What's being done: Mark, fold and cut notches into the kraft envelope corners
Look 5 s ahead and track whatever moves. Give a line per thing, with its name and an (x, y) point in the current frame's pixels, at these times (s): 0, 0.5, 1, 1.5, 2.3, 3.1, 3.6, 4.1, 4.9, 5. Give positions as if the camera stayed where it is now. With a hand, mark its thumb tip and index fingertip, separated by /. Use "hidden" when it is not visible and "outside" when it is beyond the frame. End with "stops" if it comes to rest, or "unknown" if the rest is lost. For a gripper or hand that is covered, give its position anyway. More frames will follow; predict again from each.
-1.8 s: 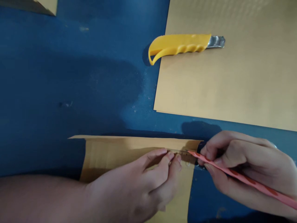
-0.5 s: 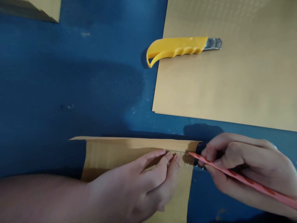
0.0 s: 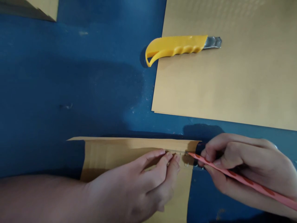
pink-red patterned pencil: (244, 180) (244, 179) (250, 180) (253, 182) (252, 181) (251, 182) (253, 181) (252, 180) (276, 206) (257, 202)
clear plastic ruler: (204, 164) (204, 163) (204, 164) (204, 165) (204, 164) (204, 165) (204, 164) (205, 164) (210, 166) (210, 166)
left hand: (166, 195)/(180, 170) (163, 193)/(180, 171) (164, 194)/(178, 171) (160, 194)/(175, 174) (158, 194)/(176, 174) (161, 195)/(177, 174) (164, 196)/(178, 172) (164, 197)/(178, 173) (164, 190)/(174, 173) (167, 191)/(179, 175)
right hand: (208, 160)/(221, 176) (207, 161)/(221, 175) (215, 160)/(228, 177) (215, 157)/(230, 175) (215, 159)/(232, 177) (215, 159)/(230, 175) (215, 159)/(230, 175) (215, 158)/(229, 174) (232, 166)/(225, 176) (227, 169)/(216, 174)

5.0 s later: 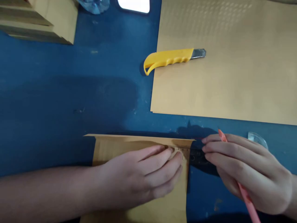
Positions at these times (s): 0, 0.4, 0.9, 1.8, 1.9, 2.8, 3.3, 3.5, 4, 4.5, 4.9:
pink-red patterned pencil: (239, 180) (220, 184) (219, 186) (214, 181) (214, 178) (214, 173) stops
clear plastic ruler: (202, 157) (199, 159) (196, 157) stops
kraft envelope with folded flaps: (139, 181) (138, 189) (134, 136) (139, 115) stops
left hand: (166, 182)/(177, 167) (154, 151)/(155, 150) (141, 132)/(148, 103) (168, 188)/(174, 166) (167, 187)/(173, 165) (164, 187)/(168, 165) (164, 190)/(169, 167) (163, 188)/(169, 165) (163, 188)/(169, 165) (160, 186)/(170, 166) (165, 190)/(172, 165)
right hand: (217, 157)/(206, 161) (193, 162)/(199, 158) (192, 161)/(193, 154) (190, 163)/(192, 155) (190, 163)/(192, 155) (191, 161)/(193, 155) (191, 159)/(192, 156) stops

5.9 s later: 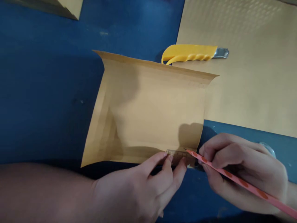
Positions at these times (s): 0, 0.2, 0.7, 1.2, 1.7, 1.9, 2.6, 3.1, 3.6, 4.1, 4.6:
pink-red patterned pencil: (241, 183) (238, 182) (235, 178) (234, 177) (234, 177) (234, 176) (234, 176) (232, 175) (230, 176) (230, 175) (233, 176)
left hand: (170, 205)/(185, 173) (171, 202)/(186, 173) (173, 203)/(185, 172) (172, 203)/(185, 173) (172, 202)/(185, 173) (172, 203)/(185, 173) (171, 199)/(185, 172) (170, 199)/(184, 173) (169, 197)/(184, 173) (171, 198)/(184, 171) (168, 193)/(185, 171)
right hand: (206, 159)/(213, 172) (203, 159)/(214, 172) (203, 157)/(214, 171) (202, 158)/(212, 171) (202, 159)/(212, 171) (201, 158)/(211, 171) (201, 158)/(212, 171) (200, 157)/(211, 171) (200, 157)/(211, 171) (201, 157)/(210, 170) (206, 160)/(212, 172)

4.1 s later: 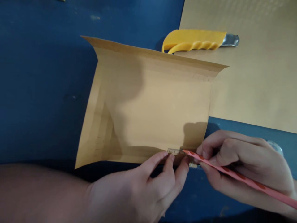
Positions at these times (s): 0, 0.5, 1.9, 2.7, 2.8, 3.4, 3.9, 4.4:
pink-red patterned pencil: (240, 178) (243, 180) (243, 178) (240, 176) (239, 176) (244, 175) (248, 177) (246, 177)
left hand: (173, 199)/(187, 170) (170, 193)/(187, 170) (168, 194)/(185, 173) (166, 195)/(184, 174) (166, 196)/(185, 174) (167, 200)/(182, 174) (171, 202)/(184, 172) (171, 201)/(184, 172)
right hand: (205, 157)/(217, 172) (211, 161)/(219, 175) (210, 158)/(223, 175) (213, 158)/(222, 175) (212, 159)/(221, 176) (216, 161)/(227, 174) (218, 157)/(232, 172) (216, 158)/(228, 173)

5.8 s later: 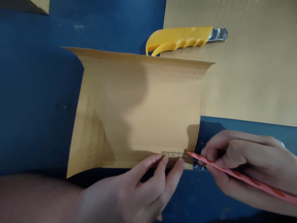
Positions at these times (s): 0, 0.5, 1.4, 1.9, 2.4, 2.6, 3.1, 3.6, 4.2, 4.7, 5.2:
pink-red patterned pencil: (243, 178) (245, 177) (244, 177) (244, 177) (243, 175) (243, 177) (244, 177) (244, 106) (244, 59) (263, 53) (264, 57)
clear plastic ruler: (202, 164) (203, 163) (203, 163) (203, 164) (203, 164) (203, 164) (203, 164) (211, 167) (204, 170) (202, 177) (192, 159)
kraft envelope with folded flaps: (137, 112) (137, 112) (137, 112) (137, 112) (137, 112) (137, 112) (137, 112) (137, 112) (137, 112) (137, 112) (149, 112)
left hand: (167, 205)/(179, 174) (168, 206)/(178, 173) (168, 208)/(178, 172) (168, 209)/(178, 173) (166, 209)/(177, 173) (167, 209)/(177, 172) (167, 210)/(176, 173) (167, 208)/(177, 173) (172, 206)/(172, 172) (182, 177)/(177, 143) (143, 83)/(137, 55)
right hand: (209, 158)/(224, 175) (217, 162)/(231, 177) (213, 165)/(229, 175) (215, 162)/(229, 175) (214, 160)/(228, 175) (213, 161)/(229, 175) (213, 163)/(233, 175) unknown

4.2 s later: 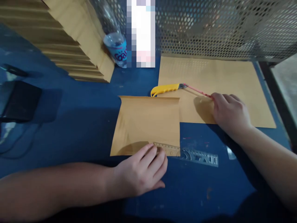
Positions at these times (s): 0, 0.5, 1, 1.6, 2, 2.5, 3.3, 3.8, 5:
clear plastic ruler: (185, 154) (187, 164) (175, 144) (179, 146) (177, 145) (175, 144) (179, 142) (184, 141) (186, 146)
kraft envelope with folded flaps: (148, 126) (148, 126) (151, 123) (157, 141) (157, 149) (160, 150) stops
left hand: (168, 183)/(166, 157) (174, 165)/(168, 140) (148, 108)/(146, 97) (158, 119)/(159, 107) (174, 144)/(172, 128) (176, 153)/(173, 125) (179, 157)/(176, 126) (183, 157)/(182, 122) (188, 158)/(186, 119)
right hand: (217, 102)/(210, 99) (200, 114)/(202, 103) (178, 163)/(171, 152) (177, 164)/(171, 149) (177, 156)/(172, 137) (185, 144)/(178, 133) (194, 129)/(192, 120) (225, 133)/(236, 131) (224, 155)/(224, 140)

